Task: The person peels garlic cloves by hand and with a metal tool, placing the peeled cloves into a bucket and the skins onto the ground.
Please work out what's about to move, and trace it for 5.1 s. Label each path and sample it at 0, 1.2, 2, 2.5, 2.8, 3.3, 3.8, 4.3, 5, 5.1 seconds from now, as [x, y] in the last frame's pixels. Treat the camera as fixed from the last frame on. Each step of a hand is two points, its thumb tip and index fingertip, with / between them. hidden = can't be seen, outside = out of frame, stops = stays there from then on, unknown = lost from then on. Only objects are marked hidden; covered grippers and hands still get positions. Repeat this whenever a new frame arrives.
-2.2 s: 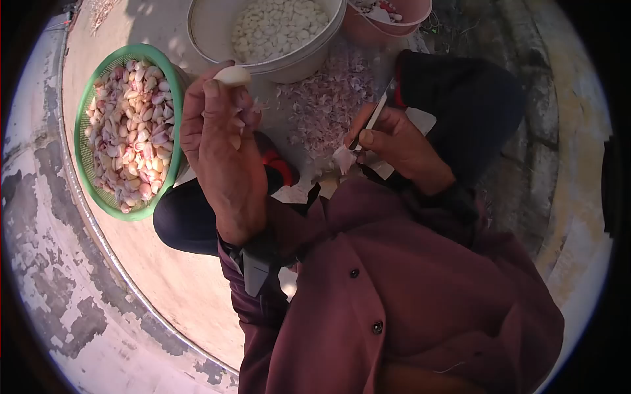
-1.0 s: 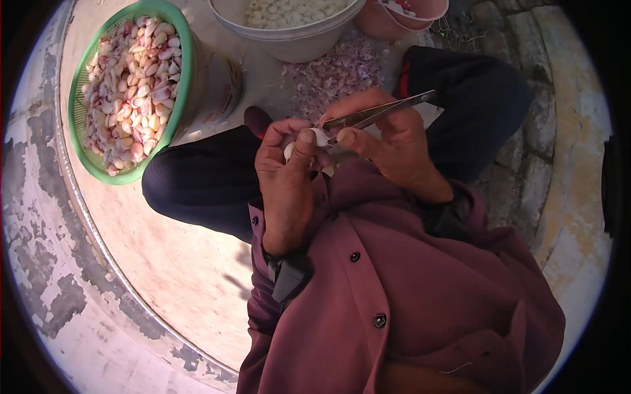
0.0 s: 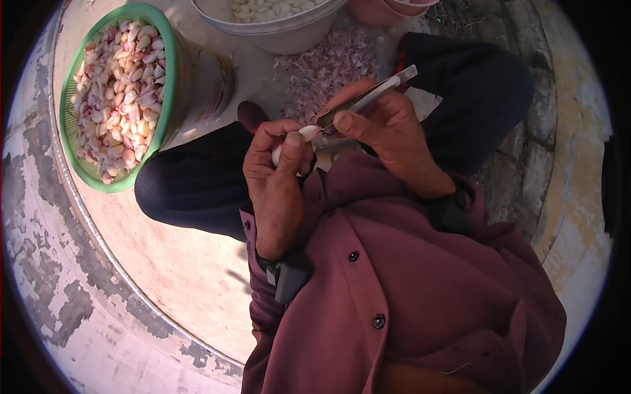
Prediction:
metal tweezers: [368, 98] [370, 97] [376, 102] [376, 101] [377, 100] [376, 94] [363, 103] [382, 81] [381, 77] [378, 74]
garlic clove: [308, 133] [313, 129] [312, 134] [313, 136] [315, 137] [315, 132] [301, 125] [288, 120] hidden hidden
left hand: [299, 131]/[302, 129] [315, 130]/[312, 118] [313, 135]/[306, 131] [315, 135]/[309, 131] [316, 139]/[306, 135] [312, 134]/[302, 123] [294, 123]/[308, 118] [272, 121]/[288, 115] [262, 39]/[261, 35] [277, 77]/[278, 69]
right hand: [344, 119]/[331, 111] [339, 115]/[331, 109] [340, 127]/[337, 113] [342, 126]/[337, 114] [343, 127]/[338, 113] [345, 114]/[341, 111] [338, 126]/[333, 116] [351, 104]/[348, 93] [353, 94]/[350, 85] [351, 90]/[348, 83]

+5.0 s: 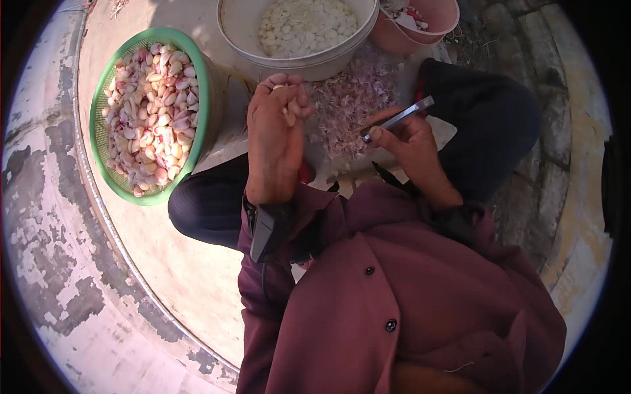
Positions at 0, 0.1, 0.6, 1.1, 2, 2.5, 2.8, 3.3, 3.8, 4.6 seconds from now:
metal tweezers: [398, 117] [396, 115] [385, 145] [382, 147] [385, 141] [388, 128] [394, 134] [389, 140] [394, 132] [390, 135]
garlic clove: hidden [296, 124] [326, 170] [332, 170] [337, 171] [323, 162] [332, 162] [341, 170] [332, 163] [340, 159]
left hand: [291, 82]/[290, 76] [305, 118]/[306, 110] [342, 167]/[349, 160] [336, 173]/[359, 171] [324, 159]/[352, 182] [332, 171]/[322, 154] [337, 169]/[331, 157] [338, 177]/[339, 163] [335, 168]/[327, 156] [336, 166]/[336, 151]
right hand: [373, 134]/[370, 124] [371, 131]/[368, 123] [352, 178]/[346, 156] [347, 177]/[344, 156] [360, 162]/[355, 155] [364, 143]/[359, 136] [363, 154]/[361, 140] [351, 165]/[353, 156] [368, 146]/[363, 137] [377, 144]/[366, 138]

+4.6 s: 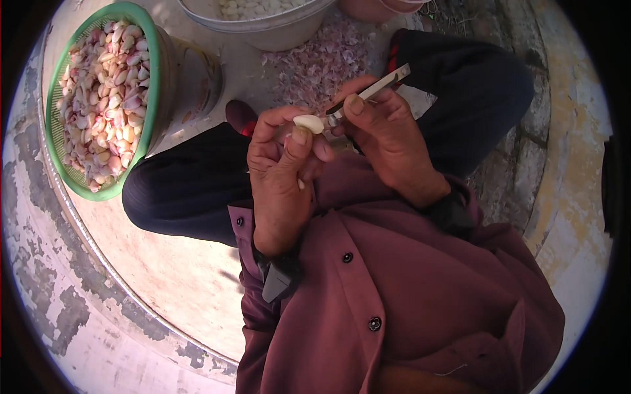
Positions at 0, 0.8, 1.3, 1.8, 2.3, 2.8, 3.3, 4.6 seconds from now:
metal tweezers: [370, 92] [372, 126] [360, 87] [360, 75] [363, 91] [395, 91] [392, 81] [385, 100]
garlic clove: [309, 123] [280, 99] outside hidden hidden hidden hidden hidden
garlic clove: hidden hidden hidden hidden [320, 113] [316, 113] [308, 124] [321, 134]
left hand: [304, 130]/[304, 113] [264, 97]/[288, 94] outside [287, 112]/[286, 111] [326, 129]/[327, 111] [326, 134]/[311, 106] [308, 128]/[313, 114] [334, 145]/[332, 130]
right hand: [355, 102]/[340, 96] [360, 170]/[350, 158] [338, 112]/[336, 108] [341, 95]/[341, 90] [348, 102]/[342, 105] [358, 115]/[347, 98] [354, 96]/[353, 82] [348, 127]/[343, 118]

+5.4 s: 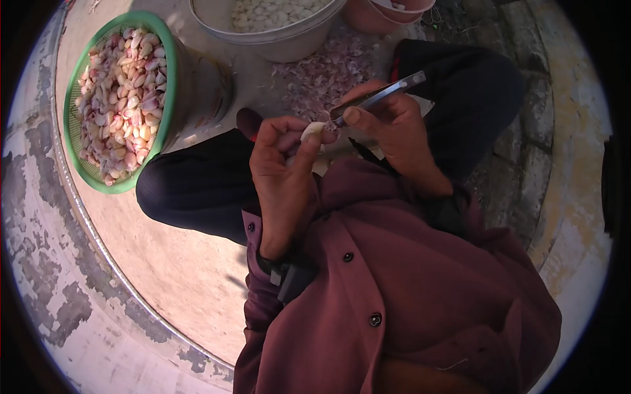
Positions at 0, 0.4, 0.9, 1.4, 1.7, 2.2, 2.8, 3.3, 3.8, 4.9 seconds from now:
metal tweezers: [380, 97] [379, 97] [377, 96] [379, 102] [368, 104] [361, 105] [355, 100] [386, 93] [376, 111] [390, 102]
garlic clove: [313, 131] [320, 131] [324, 131] [318, 119] [307, 120] outside hidden hidden hidden hidden
garlic clove: hidden hidden hidden hidden hidden hidden [286, 118] [298, 116] [313, 123] [332, 133]
left hand: [316, 129]/[307, 124] [326, 135]/[314, 127] [329, 134]/[318, 123] [315, 130]/[312, 118] [304, 124]/[312, 118] outside [301, 125]/[305, 117] [284, 115]/[305, 107] [296, 118]/[306, 117] [339, 145]/[328, 119]
right hand: [347, 111]/[344, 102] [349, 116]/[344, 108] [355, 110]/[348, 105] [341, 123]/[341, 109] [335, 133]/[333, 120] [343, 134]/[338, 131] [337, 125]/[333, 121] [348, 119]/[345, 107] [336, 134]/[332, 114] [352, 132]/[349, 117]

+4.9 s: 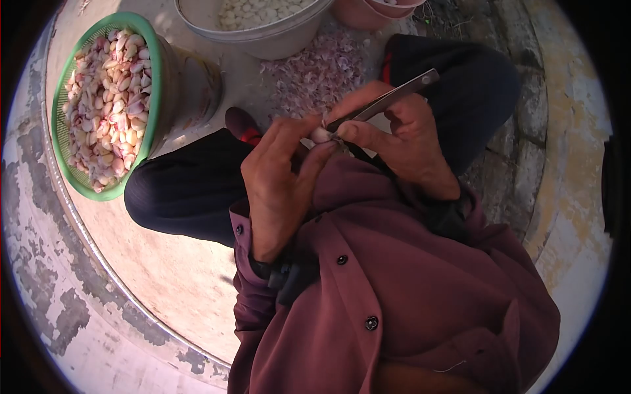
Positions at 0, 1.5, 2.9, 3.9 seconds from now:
metal tweezers: [383, 101] [369, 95] [373, 102] [392, 76]
left hand: [329, 147]/[317, 120] [306, 127]/[306, 124] [310, 133]/[313, 129] [323, 133]/[316, 118]
right hand: [343, 134]/[339, 118] [337, 123]/[332, 114] [338, 127]/[335, 115] [350, 86]/[350, 76]

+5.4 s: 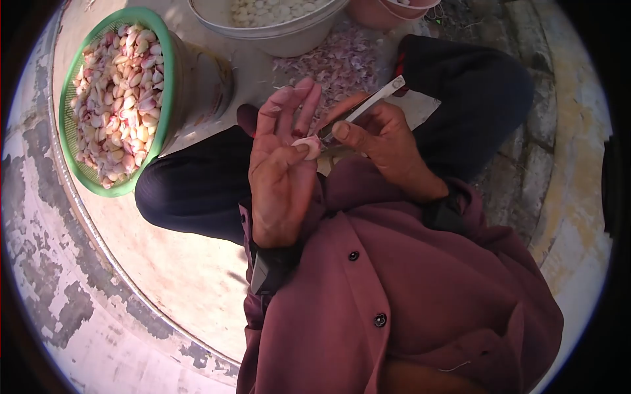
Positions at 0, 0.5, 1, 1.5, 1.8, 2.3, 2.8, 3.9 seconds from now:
metal tweezers: [364, 107] [369, 108] [378, 97] [384, 91] [394, 95] [389, 105] [386, 94] [387, 107]
garlic clove: [308, 148] [318, 151] [323, 132] [298, 122] [321, 126] [328, 129] [334, 131] [328, 141]
left hand: [308, 150]/[290, 87] [320, 151]/[300, 84] [313, 127]/[288, 85] [295, 128]/[292, 112] [324, 132]/[322, 112] [327, 135]/[324, 120] [330, 136]/[330, 117] [319, 144]/[319, 128]
right hand: [340, 131]/[331, 121] [352, 123]/[339, 119] [361, 108]/[352, 103] [361, 101]/[356, 96] [366, 112]/[359, 101] [354, 131]/[349, 117] [362, 112]/[354, 108] [352, 130]/[349, 117]

